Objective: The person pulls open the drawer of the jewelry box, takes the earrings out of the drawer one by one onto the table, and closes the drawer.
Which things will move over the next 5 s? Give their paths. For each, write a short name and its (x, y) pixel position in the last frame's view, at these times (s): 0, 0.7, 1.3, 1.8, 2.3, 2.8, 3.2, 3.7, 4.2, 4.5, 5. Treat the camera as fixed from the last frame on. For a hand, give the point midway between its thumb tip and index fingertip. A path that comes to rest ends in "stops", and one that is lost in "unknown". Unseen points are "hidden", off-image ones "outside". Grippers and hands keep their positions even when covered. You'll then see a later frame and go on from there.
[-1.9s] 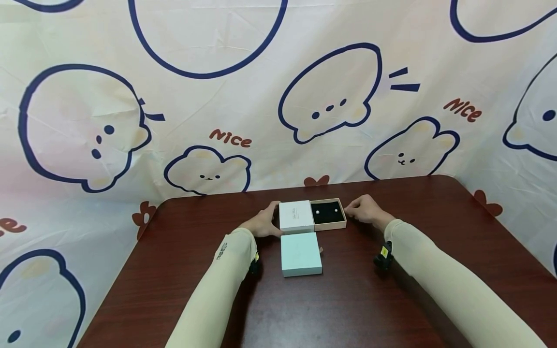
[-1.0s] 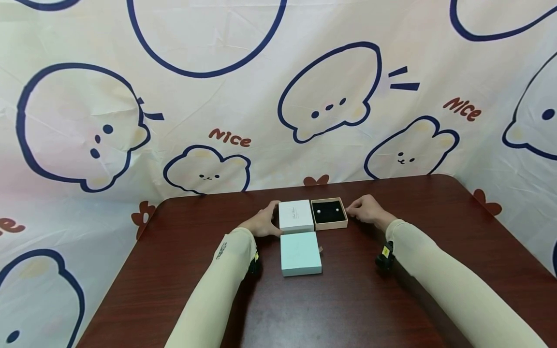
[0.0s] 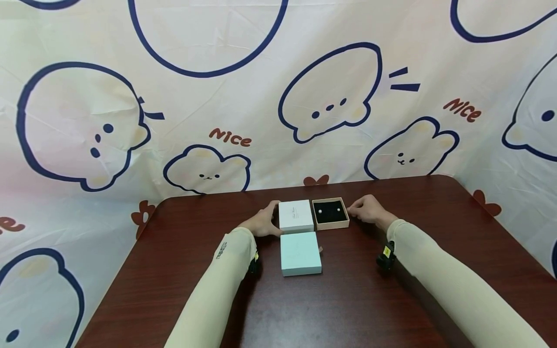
right hand: (343, 211) (343, 212) (343, 212) (343, 211) (344, 203) (342, 197) (338, 195) (330, 196) (323, 201) (320, 203) (315, 206)

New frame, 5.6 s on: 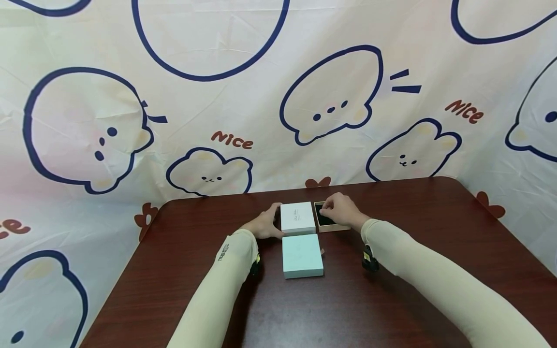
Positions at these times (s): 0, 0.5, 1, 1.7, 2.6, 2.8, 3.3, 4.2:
pearl stud earring: (322, 214) (322, 214) (322, 215) (322, 212) (325, 207) (327, 205) (330, 203) (337, 201)
right hand: (316, 212) (316, 214) (316, 216) (316, 212) (320, 207) (321, 205) (325, 204) (333, 202)

